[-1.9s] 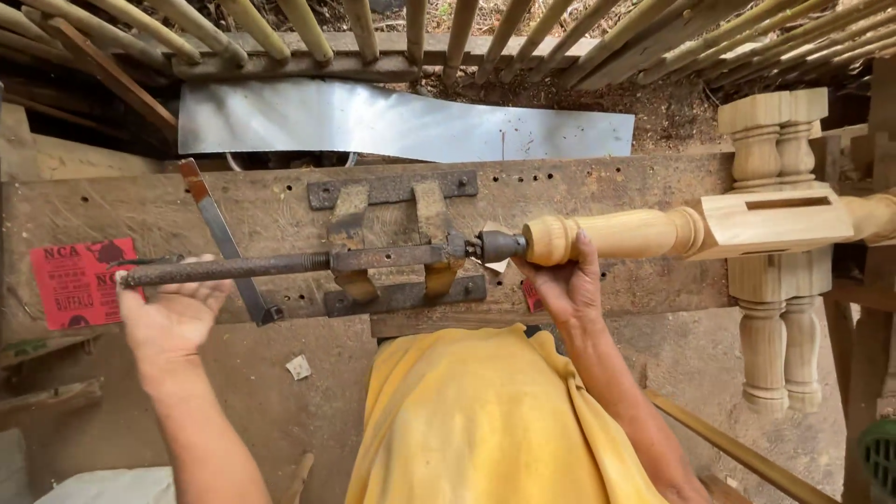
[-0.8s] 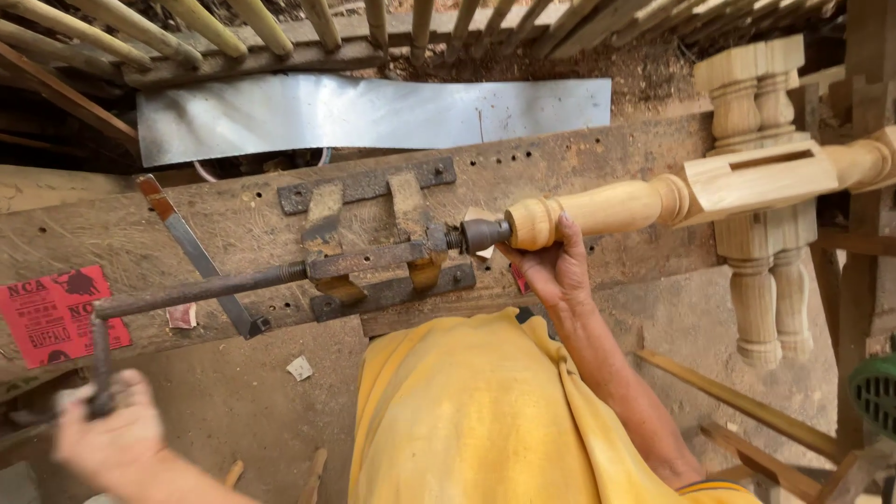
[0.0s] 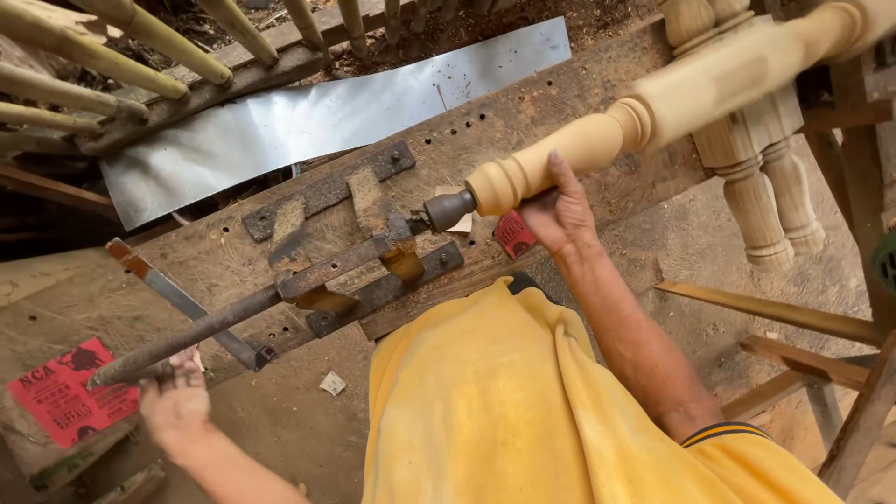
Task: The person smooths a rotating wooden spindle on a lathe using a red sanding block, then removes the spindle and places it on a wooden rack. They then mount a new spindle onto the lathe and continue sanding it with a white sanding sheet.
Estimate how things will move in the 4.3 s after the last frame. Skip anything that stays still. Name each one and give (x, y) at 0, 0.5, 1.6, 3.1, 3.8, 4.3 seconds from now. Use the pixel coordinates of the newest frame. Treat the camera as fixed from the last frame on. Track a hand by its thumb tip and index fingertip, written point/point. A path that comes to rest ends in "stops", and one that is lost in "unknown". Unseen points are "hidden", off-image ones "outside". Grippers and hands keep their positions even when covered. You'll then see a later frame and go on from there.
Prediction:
metal tailstock screw with crank handle: (175, 343) (101, 363) (126, 317) stops
turned wooden spindle with slot: (693, 92) (653, 57) stops
worn pinkish folded sandpaper: (456, 217) (456, 217) (570, 217) (661, 188) (513, 384) (445, 459)
left hand: (137, 380)/(151, 364) outside (501, 201)/(467, 170) (430, 181)/(412, 172) (515, 330)/(512, 315) (451, 376)/(461, 371)
right hand: (553, 157)/(541, 147) (454, 247)/(449, 229) (566, 218)/(553, 210) (597, 183)/(590, 177) (538, 306)/(526, 281) (463, 355)/(462, 343)

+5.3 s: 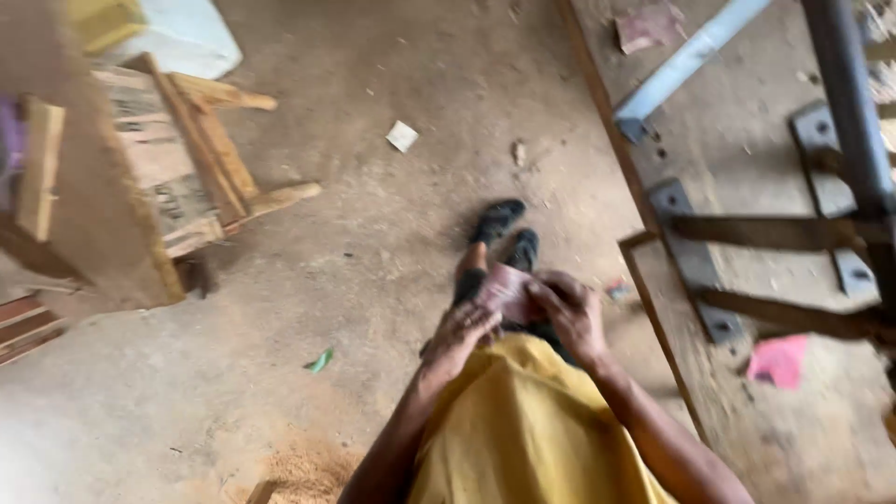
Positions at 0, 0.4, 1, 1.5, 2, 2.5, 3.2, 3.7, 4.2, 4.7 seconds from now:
worn pinkish folded sandpaper: (507, 293) (535, 265) (570, 244) (461, 302) (449, 326) (439, 346) (414, 310) (512, 241) outside hidden
square pink sandpaper with white backing: (402, 136) (402, 136) (402, 136) (402, 136) (402, 136) (402, 171) (441, 145) (726, 259) (771, 131) outside
left hand: (495, 313)/(502, 312) (518, 273)/(524, 279) (565, 239)/(574, 235) (457, 294)/(457, 291) unknown
right hand: (537, 287)/(535, 281) (573, 271)/(565, 266) (599, 268)/(599, 255) (518, 264)/(519, 263) (434, 228)/(434, 207) (443, 203)/(439, 203) (484, 224)/(484, 219) (563, 254)/(554, 256) (639, 231)/(624, 228) (714, 129)/(745, 124)

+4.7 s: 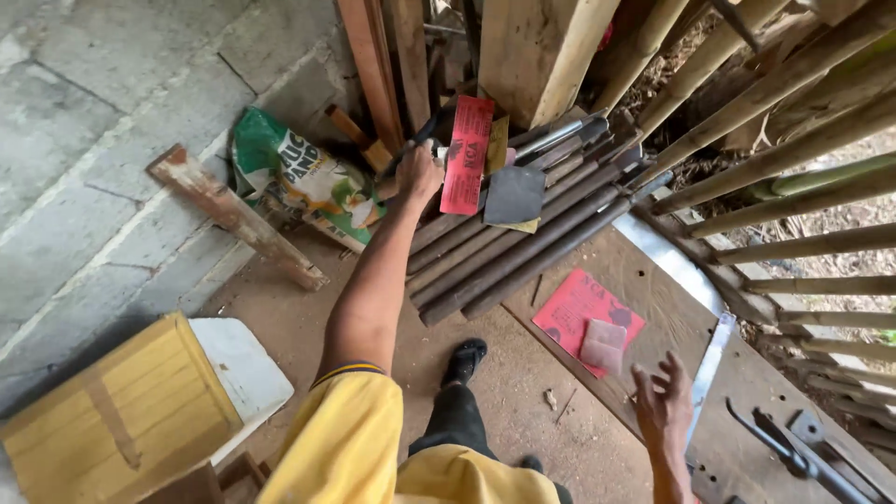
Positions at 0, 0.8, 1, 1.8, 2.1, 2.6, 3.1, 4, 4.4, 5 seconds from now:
dark red sandpaper with cream backing: hidden (488, 309) (511, 315) (561, 443) outside outside outside outside outside outside
left hand: (437, 160)/(432, 145) (463, 324)/(467, 320) (476, 339)/(486, 335) (578, 394)/(595, 387) outside outside outside outside outside outside
right hand: (637, 369)/(659, 354) (518, 339)/(499, 319) (513, 336)/(516, 328) (557, 466)/(562, 458) outside outside outside outside outside outside

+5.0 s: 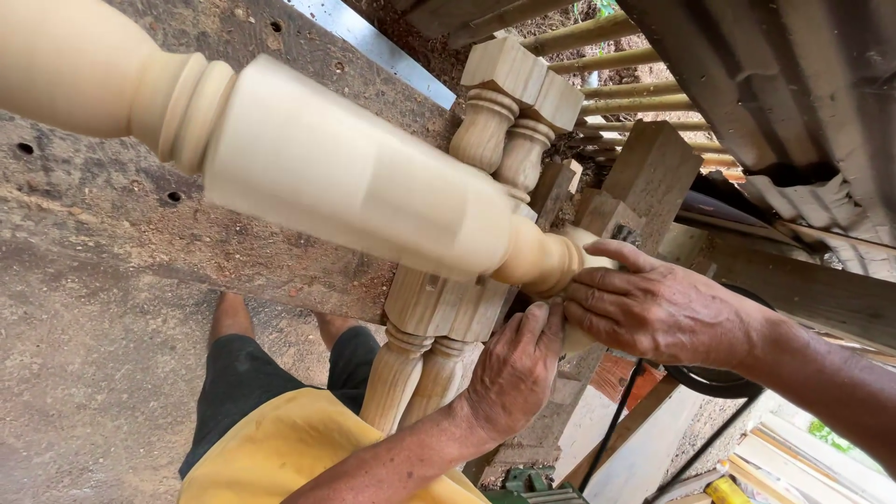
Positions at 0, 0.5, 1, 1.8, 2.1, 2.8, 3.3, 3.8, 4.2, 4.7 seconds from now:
dark red sandpaper with cream backing: (577, 329) (576, 332) (577, 329) (569, 335) (568, 336) (571, 337) (598, 376) (563, 338) (563, 337) (577, 339)
left hand: (550, 343)/(557, 299) (551, 344)/(557, 301) (556, 344)/(562, 304) (543, 350)/(554, 304) (542, 355)/(553, 304) (543, 351)/(554, 304) (571, 373)/(582, 333) (533, 343)/(544, 302) (537, 349)/(547, 300) (545, 333)/(557, 290)
right hand: (608, 321)/(560, 300) (605, 325)/(560, 302) (615, 332)/(577, 312) (596, 329)/(563, 306) (595, 332)/(562, 307) (597, 333)/(562, 305) (625, 372)/(592, 343) (592, 325)/(553, 308) (591, 331)/(555, 304) (599, 320)/(567, 296)

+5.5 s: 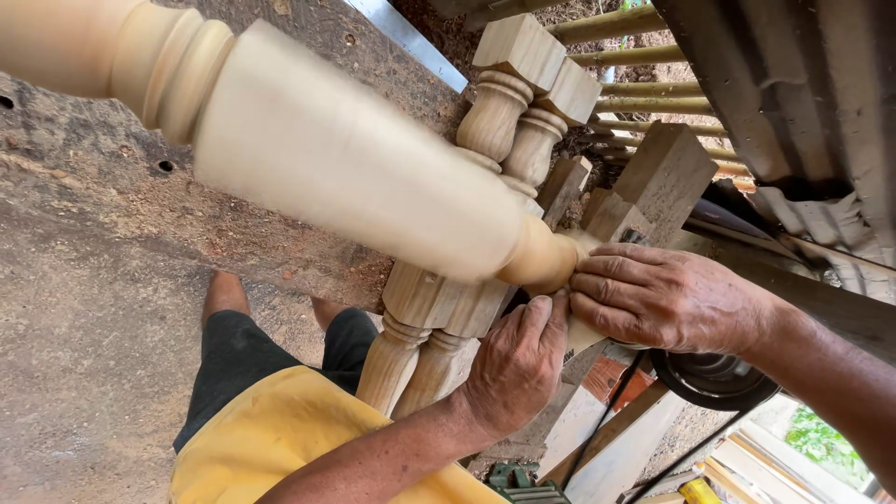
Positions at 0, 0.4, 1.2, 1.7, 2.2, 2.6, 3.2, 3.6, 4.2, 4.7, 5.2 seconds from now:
dark red sandpaper with cream backing: (581, 329) (596, 341) (587, 333) (545, 325) (550, 322) (555, 320) (558, 322) (554, 359) (590, 282) (565, 267) (559, 289)
left hand: (552, 332)/(561, 289) (572, 331)/(574, 295) (556, 336)/(566, 296) (509, 329)/(532, 290) (502, 316)/(520, 279) (509, 323)/(527, 280) (513, 332)/(535, 279) (533, 361)/(573, 333) (599, 221)/(584, 222) (580, 224)/(571, 229) (561, 248)/(565, 239)
right hand: (602, 316)/(574, 292) (618, 328)/(590, 303) (612, 325)/(578, 298) (563, 295)/(547, 282) (561, 277)/(537, 265) (569, 277)/(541, 263) (572, 284)/(549, 271) (579, 351)/(565, 323) (589, 307)/(618, 280) (552, 303)/(590, 277) (561, 298)/(584, 286)

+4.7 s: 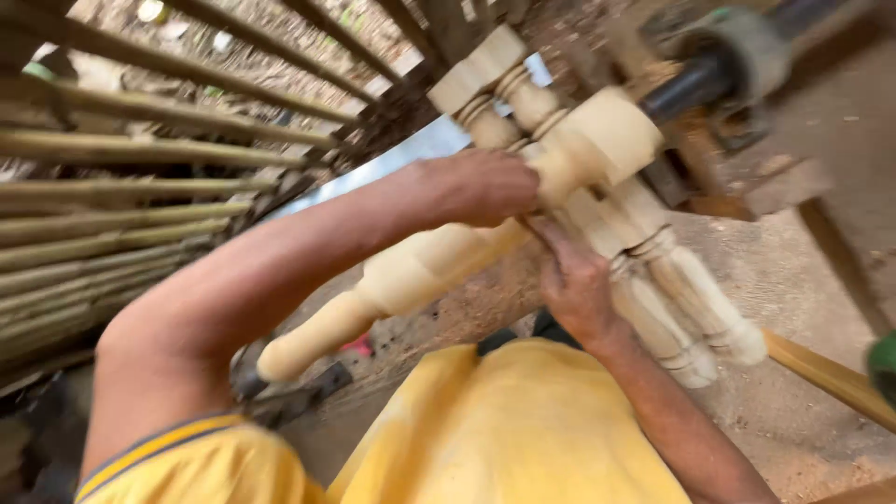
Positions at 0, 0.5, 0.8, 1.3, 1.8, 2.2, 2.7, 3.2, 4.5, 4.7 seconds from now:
dark red sandpaper with cream backing: (532, 227) (554, 235) (534, 236) (540, 226) (527, 228) (544, 212) (453, 208) (453, 199) (568, 221) (564, 213)
left hand: (507, 203)/(516, 205) (532, 213)/(532, 204) (523, 219)/(518, 213) (510, 206)/(524, 206) (498, 206)/(514, 207) (515, 189)/(528, 200) (434, 178)/(479, 176) (415, 188)/(449, 178) (545, 205)/(547, 204) (543, 202)/(547, 198)
right hand: (553, 250)/(544, 216) (550, 243)/(552, 221) (546, 251)/(543, 226) (557, 253)/(554, 217) (547, 254)/(543, 214) (557, 231)/(552, 203) (505, 220)/(495, 187) (502, 218)/(499, 189) (587, 244)/(585, 211) (589, 237)/(586, 204)

